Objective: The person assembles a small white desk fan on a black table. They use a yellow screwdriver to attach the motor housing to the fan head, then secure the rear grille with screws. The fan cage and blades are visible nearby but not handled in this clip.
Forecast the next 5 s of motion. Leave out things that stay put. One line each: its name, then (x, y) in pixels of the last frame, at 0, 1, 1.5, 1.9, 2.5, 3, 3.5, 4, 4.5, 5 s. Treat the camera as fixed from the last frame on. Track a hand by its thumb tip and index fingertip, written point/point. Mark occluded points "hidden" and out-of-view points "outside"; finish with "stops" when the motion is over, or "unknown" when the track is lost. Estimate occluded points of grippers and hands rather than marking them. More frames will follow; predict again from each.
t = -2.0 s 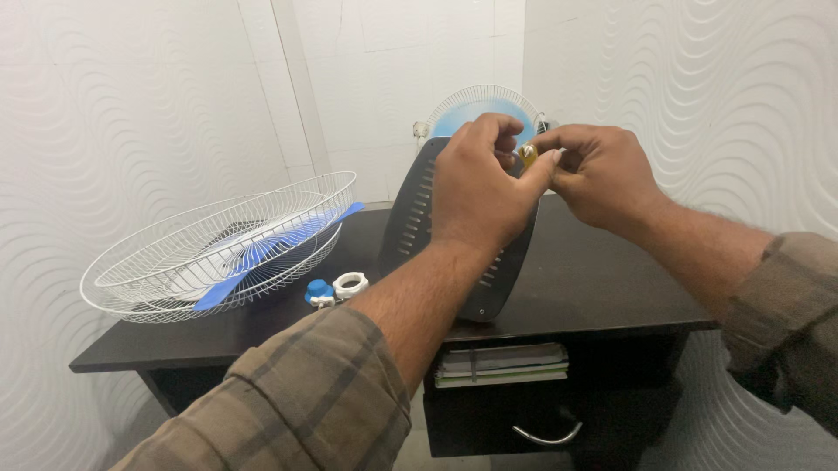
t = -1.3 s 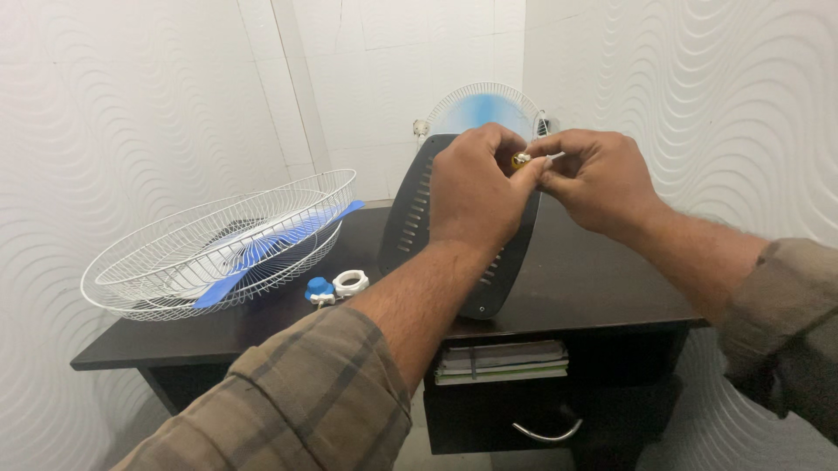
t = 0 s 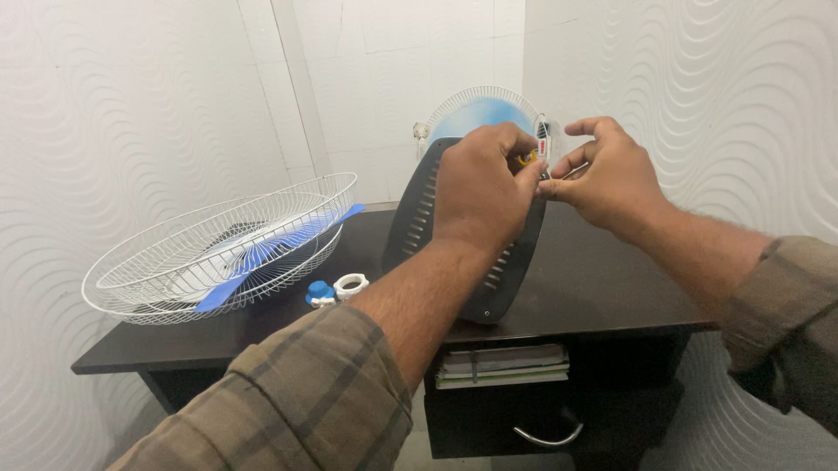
left hand: (539, 158)/(528, 152) (538, 159)/(523, 155) (538, 162)/(528, 146) (540, 168)/(536, 152) (540, 163)/(531, 148) (544, 168)/(545, 144) (538, 167)/(526, 155) (545, 171)/(546, 149) (544, 159)/(522, 154) (540, 155)/(524, 152)
right hand: (540, 191)/(573, 136) (542, 182)/(563, 128) (540, 182)/(579, 126) (534, 177)/(529, 157) (542, 187)/(556, 148) (543, 180)/(550, 167) (557, 188)/(565, 159) (548, 197)/(549, 174) (554, 198)/(551, 175) (550, 197)/(549, 183)

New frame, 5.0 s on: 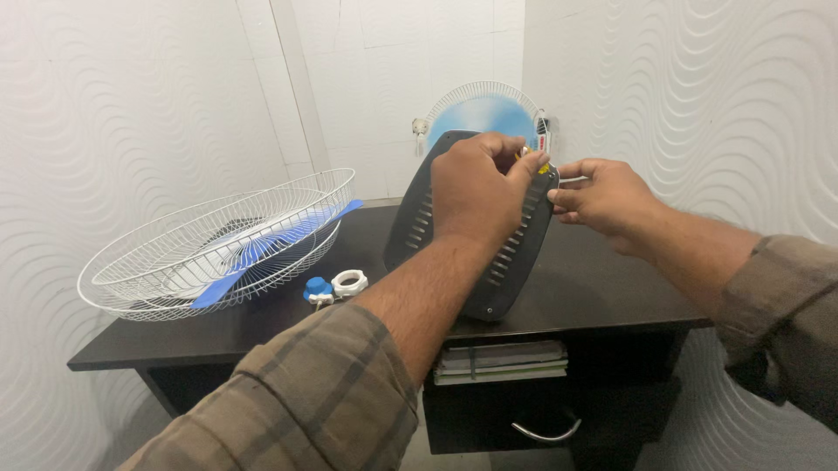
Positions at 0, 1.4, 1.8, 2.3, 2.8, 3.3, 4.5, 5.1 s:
yellow screwdriver: (538, 164) (519, 162) (528, 168) (544, 173) (475, 185) (381, 252) (413, 189) (412, 188)
white desk fan body with black base plate: (471, 225) (475, 225) (476, 224) (477, 226) (478, 222) (468, 224) (500, 221) (500, 221)
left hand: (540, 153)/(524, 150) (503, 152)/(477, 129) (521, 162)/(506, 154) (538, 176)/(532, 169) (453, 191)/(442, 181) (381, 281)/(400, 292) (401, 218)/(416, 224) (398, 213)/(414, 224)
right hand: (550, 196)/(549, 182) (554, 194)/(554, 182) (554, 193)/(554, 180) (557, 194)/(554, 182) (554, 190)/(556, 175) (537, 182)/(544, 170) (556, 257)/(570, 267) (557, 255)/(557, 258)

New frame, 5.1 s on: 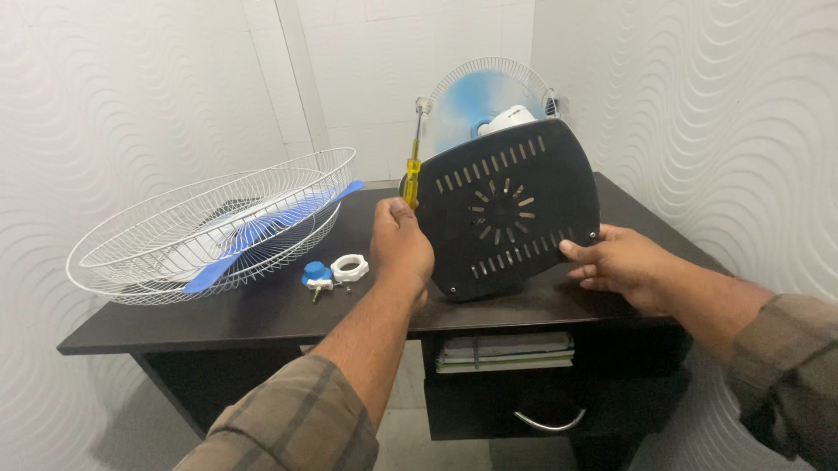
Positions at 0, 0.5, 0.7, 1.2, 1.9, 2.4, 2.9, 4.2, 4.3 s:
yellow screwdriver: (412, 173) (456, 206) (458, 220) (453, 227) (436, 225) (476, 210) (461, 212) (416, 219) (415, 214)
white desk fan body with black base plate: (503, 209) (517, 203) (514, 205) (502, 210) (490, 213) (490, 206) (498, 197) (524, 203) (527, 200)
left hand: (397, 199)/(414, 211) (432, 229)/(439, 246) (434, 241)/(444, 258) (425, 243)/(434, 264) (411, 237)/(419, 261) (524, 267)/(440, 234) (475, 280)/(427, 232) (427, 271)/(390, 245) (426, 265)/(388, 240)
right hand: (561, 245)/(561, 248) (546, 236)/(549, 217) (550, 232)/(550, 209) (537, 234)/(546, 210) (509, 240)/(535, 212) (521, 215)/(519, 214) (589, 213)/(587, 236) (689, 223)/(684, 243) (691, 221)/(685, 243)

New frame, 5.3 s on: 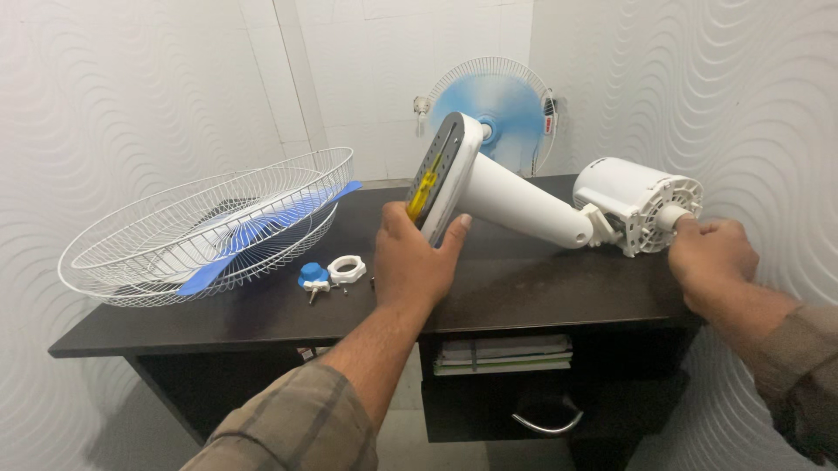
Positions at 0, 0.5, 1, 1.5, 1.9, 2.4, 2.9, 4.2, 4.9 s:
yellow screwdriver: (427, 184) (436, 193) (436, 229) (431, 142) (435, 131) (454, 171) (457, 191) (387, 195) (397, 188)
left hand: (466, 224)/(409, 212) (448, 236)/(412, 216) (420, 247)/(408, 229) (474, 172)/(418, 178) (466, 163)/(426, 175) (474, 204)/(432, 196) (482, 235)/(427, 215) (426, 250)/(379, 227) (426, 234)/(379, 212)
right hand: (687, 221)/(698, 234) (686, 224)/(690, 243) (664, 226)/(671, 246) (665, 225)/(675, 250) (664, 209)/(730, 191) (634, 217)/(689, 171) (635, 212)/(720, 191) (634, 241)/(721, 200) (648, 233)/(707, 197)

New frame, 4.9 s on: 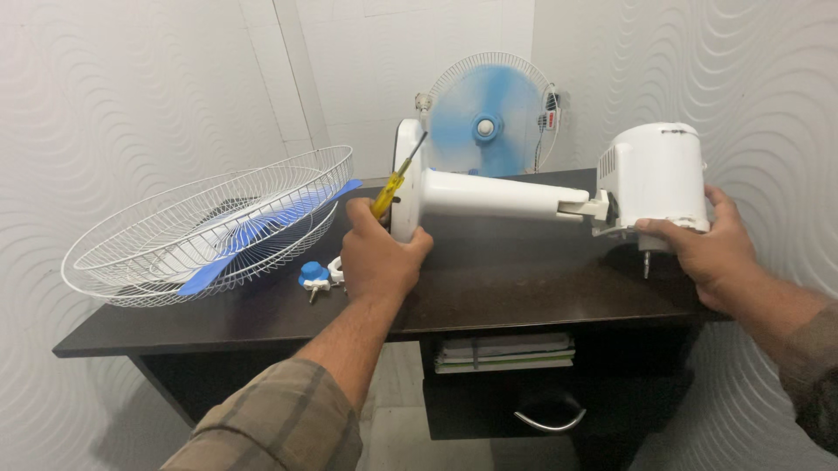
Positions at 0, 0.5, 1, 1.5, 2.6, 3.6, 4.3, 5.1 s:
yellow screwdriver: (392, 186) (396, 200) (392, 191) (409, 169) (397, 205) (349, 314) (340, 304) (340, 304)
bolt with white wing knob: (316, 287) (316, 287) (316, 287) (316, 287) (316, 287) (316, 287) (322, 290) (338, 284)
left hand: (422, 231)/(375, 210) (434, 243)/(378, 213) (416, 227)/(373, 209) (427, 207)/(382, 186) (416, 228)/(372, 214) (364, 309)/(341, 313) (318, 284)/(299, 288) (342, 283)/(334, 285)
right hand: (643, 226)/(702, 189) (648, 228)/(711, 191) (661, 211)/(703, 194) (652, 195)/(688, 195) (611, 206)/(710, 181) (460, 296)/(467, 287) (463, 294)/(477, 286) (459, 282)/(471, 278)

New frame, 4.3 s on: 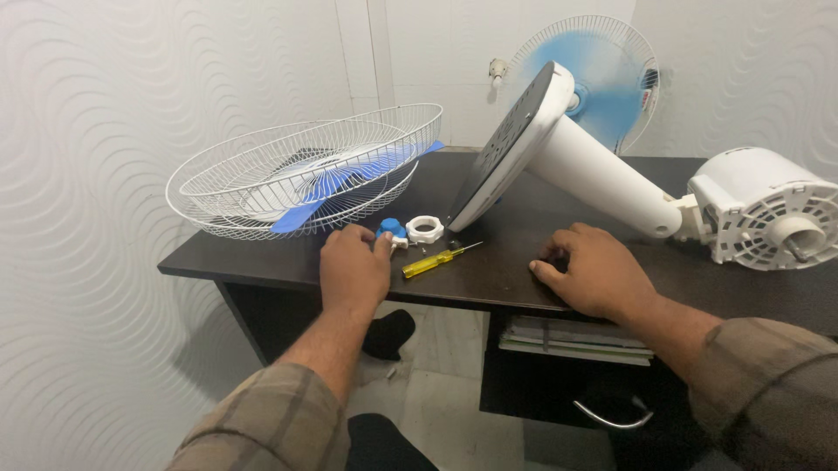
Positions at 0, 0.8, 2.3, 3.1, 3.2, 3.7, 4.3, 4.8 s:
white desk fan body with black base plate: (613, 184) (613, 184) (599, 175) (622, 155) (619, 155) (627, 156) stops
bolt with white wing knob: (397, 243) (418, 239) (663, 233) (689, 203) (684, 203) (693, 201) (691, 195) (709, 193)
left hand: (391, 238)/(371, 239) (417, 239)/(408, 241) (490, 181)/(464, 166) (505, 191)/(475, 180) (507, 192)/(476, 180) (511, 195)/(478, 182) stops
right hand: (536, 268)/(550, 262) (535, 255)/(545, 254) (664, 228)/(658, 236) (690, 205)/(678, 212) (683, 203)/(672, 209) (690, 200)/(680, 209) (701, 191)/(685, 199) (688, 198)/(694, 204)

